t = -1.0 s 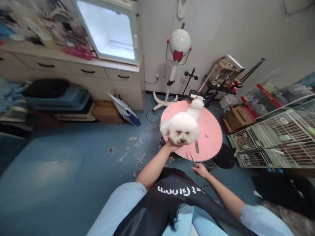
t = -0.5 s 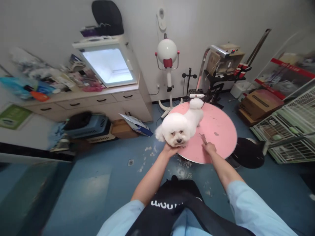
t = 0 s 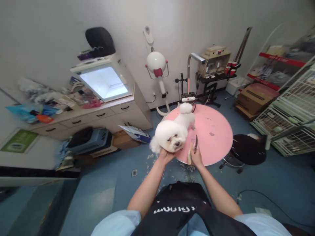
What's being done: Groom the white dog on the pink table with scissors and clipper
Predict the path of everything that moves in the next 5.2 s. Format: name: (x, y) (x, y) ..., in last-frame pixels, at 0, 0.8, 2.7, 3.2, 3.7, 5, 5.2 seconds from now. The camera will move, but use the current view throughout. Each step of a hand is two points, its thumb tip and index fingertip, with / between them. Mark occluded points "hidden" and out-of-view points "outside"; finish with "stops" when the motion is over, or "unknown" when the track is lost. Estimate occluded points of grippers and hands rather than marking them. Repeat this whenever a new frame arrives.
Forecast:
metal grooming scissors: (196, 144) (188, 142) (204, 145) (204, 136) hidden (170, 169) (171, 166)
metal grooming comb: (190, 156) (181, 159) (198, 141) (198, 132) hidden (204, 152) (204, 152)
left hand: (171, 140)/(173, 137) (174, 138)/(173, 138) (176, 138)/(177, 137) (177, 136)/(180, 136) (178, 134)/(179, 134) (179, 137)/(181, 137) (179, 138)/(181, 137)
right hand: (190, 148)/(191, 144) (179, 149)/(179, 152) (190, 141)/(193, 143) (190, 136)/(191, 138) unknown

